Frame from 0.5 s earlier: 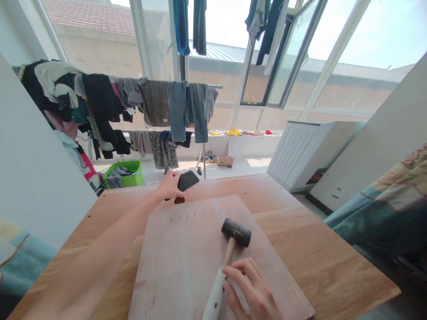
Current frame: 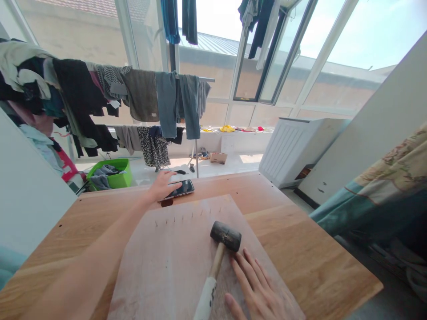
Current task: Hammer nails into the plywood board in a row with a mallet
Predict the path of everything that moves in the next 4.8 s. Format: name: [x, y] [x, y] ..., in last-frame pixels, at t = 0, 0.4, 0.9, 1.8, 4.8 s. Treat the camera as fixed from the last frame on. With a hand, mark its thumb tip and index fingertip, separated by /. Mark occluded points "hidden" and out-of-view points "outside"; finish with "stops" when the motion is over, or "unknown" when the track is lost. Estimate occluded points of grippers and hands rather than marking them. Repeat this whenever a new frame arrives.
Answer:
left hand: [181, 184]/[178, 175] [167, 224]/[169, 217] [166, 219]/[168, 217] [182, 217]/[185, 216] [159, 290]/[171, 275]
right hand: [230, 293]/[230, 258] [244, 282]/[240, 262] [219, 206]/[212, 208] [200, 208]/[197, 217] [217, 305]/[219, 299]

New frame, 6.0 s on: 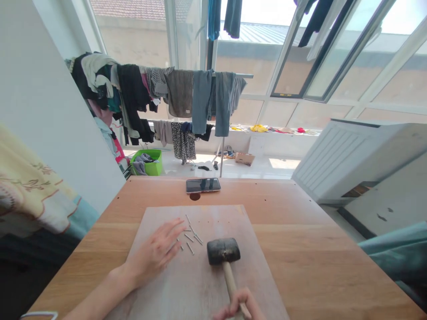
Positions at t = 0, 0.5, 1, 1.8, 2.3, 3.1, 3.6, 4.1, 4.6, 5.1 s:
rubber mallet with wooden handle: hidden hidden [258, 257] [257, 257] [250, 261] [248, 266] [248, 266] [252, 264] stops
steel nail: [188, 220] [190, 217] [227, 218] [230, 218] stops
steel nail: hidden hidden hidden hidden hidden hidden hidden hidden [202, 227] [220, 223]
left hand: [176, 240]/[188, 227] [180, 220]/[185, 226] [223, 217]/[222, 225] [227, 220]/[233, 217] [229, 222]/[235, 217] [228, 221]/[233, 217] [228, 222]/[232, 220] [233, 226]/[234, 211] [191, 242]/[196, 237] [214, 227]/[216, 226]

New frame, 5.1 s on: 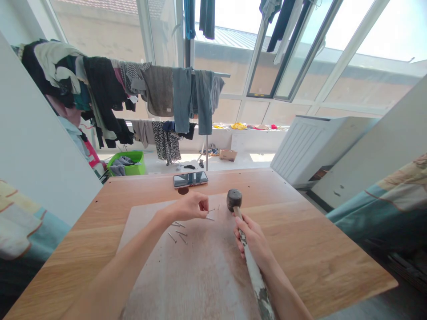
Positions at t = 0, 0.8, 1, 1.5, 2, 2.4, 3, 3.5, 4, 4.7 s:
rubber mallet with wooden handle: [244, 240] [244, 240] [242, 241] [232, 247] [231, 247] [231, 245] [239, 242] [239, 242] [241, 241] [236, 236]
steel nail: [209, 219] [209, 219] [209, 219] [209, 219] [209, 219] [209, 219] [210, 220] [209, 220] [193, 211] [198, 210]
left hand: [205, 215]/[206, 214] [209, 208]/[213, 208] [209, 209]/[214, 208] [206, 210]/[212, 206] [206, 210]/[210, 207] [207, 210]/[209, 208] [208, 220]/[204, 215] [206, 220]/[205, 214] [192, 212]/[192, 214] [198, 211]/[204, 207]
right hand: [232, 217]/[234, 221] [234, 215]/[230, 211] [233, 219]/[227, 211] [221, 223]/[220, 233] [221, 221]/[221, 232] [221, 221]/[217, 225] [232, 216]/[225, 212] [233, 216]/[227, 215] [233, 214]/[227, 211] [227, 208]/[224, 210]

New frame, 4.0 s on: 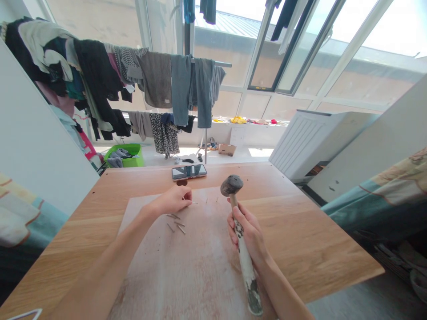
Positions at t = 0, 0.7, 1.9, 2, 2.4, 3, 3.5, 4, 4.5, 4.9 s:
rubber mallet with wooden handle: [239, 231] [235, 226] [215, 239] [215, 239] [218, 233] [219, 233] [219, 231] [216, 234] [208, 240] [207, 240]
steel nail: hidden hidden hidden hidden [177, 217] [181, 205] [187, 202] stops
left hand: [191, 204]/[191, 205] [197, 202]/[202, 198] [196, 204]/[198, 201] [197, 203]/[198, 201] [171, 214]/[174, 210] [176, 209]/[178, 208] [184, 204]/[186, 207] [189, 206]/[195, 199] [190, 206]/[187, 203] [191, 206]/[187, 204]
right hand: [232, 205]/[226, 203] [226, 199]/[222, 201] [203, 213]/[203, 221] [204, 213]/[205, 221] [209, 208]/[208, 214] [210, 208]/[209, 215] [210, 209]/[210, 217] [206, 212]/[202, 208] [196, 217]/[193, 218] [195, 217]/[192, 219]

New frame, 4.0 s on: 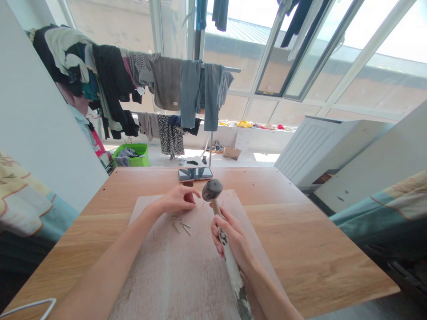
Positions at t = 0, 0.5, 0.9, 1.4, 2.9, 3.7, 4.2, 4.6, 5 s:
rubber mallet with wooden handle: [223, 237] [214, 242] [214, 242] [214, 243] [221, 237] [200, 241] [208, 235] stops
steel nail: [176, 219] hidden hidden hidden [184, 204] stops
steel nail: [186, 231] [186, 231] [186, 231] [186, 231] [186, 231] [186, 231] [186, 231] [188, 230] [177, 208]
left hand: [195, 207]/[201, 200] [196, 208]/[193, 204] [197, 208]/[193, 205] [196, 208]/[195, 205] [184, 206]/[187, 207] [181, 209]/[182, 206] [177, 212]/[174, 208] [180, 228]/[188, 229] [175, 212]/[180, 210]
right hand: [213, 214]/[208, 210] [203, 218]/[200, 219] [202, 219]/[199, 221] [202, 220]/[198, 219] [210, 216]/[207, 211] [187, 219]/[184, 215] [199, 210]/[195, 205] stops

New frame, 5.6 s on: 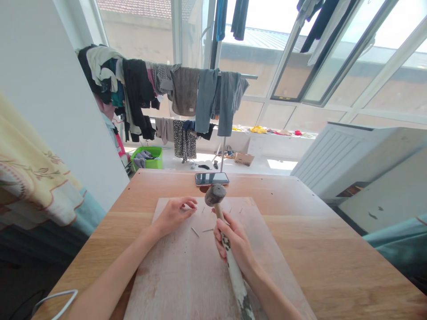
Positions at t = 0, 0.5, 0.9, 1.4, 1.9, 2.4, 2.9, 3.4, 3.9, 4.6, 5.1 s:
rubber mallet with wooden handle: [225, 243] [223, 243] [223, 244] [219, 247] [216, 248] [222, 244] [232, 238] [229, 240] [228, 242] [219, 244] [206, 242]
steel nail: [207, 230] [207, 230] [207, 230] [207, 230] [207, 230] [207, 230] [217, 229] [187, 210] stops
left hand: [196, 209]/[197, 207] [195, 207]/[196, 208] [194, 209]/[196, 210] [195, 210]/[199, 203] [194, 210]/[197, 207] [195, 210]/[195, 202] [206, 233]/[212, 237] [185, 210]/[187, 211] [186, 209]/[190, 209] [187, 211]/[191, 206] [187, 211]/[191, 203]
right hand: [216, 218]/[211, 213] [213, 220]/[210, 219] [214, 219]/[209, 216] [208, 223]/[202, 217] [205, 223]/[198, 218] [212, 219]/[207, 216] [226, 212]/[220, 208] [222, 215]/[218, 218] [219, 217]/[215, 216] [206, 219]/[205, 223] [196, 218]/[192, 213]

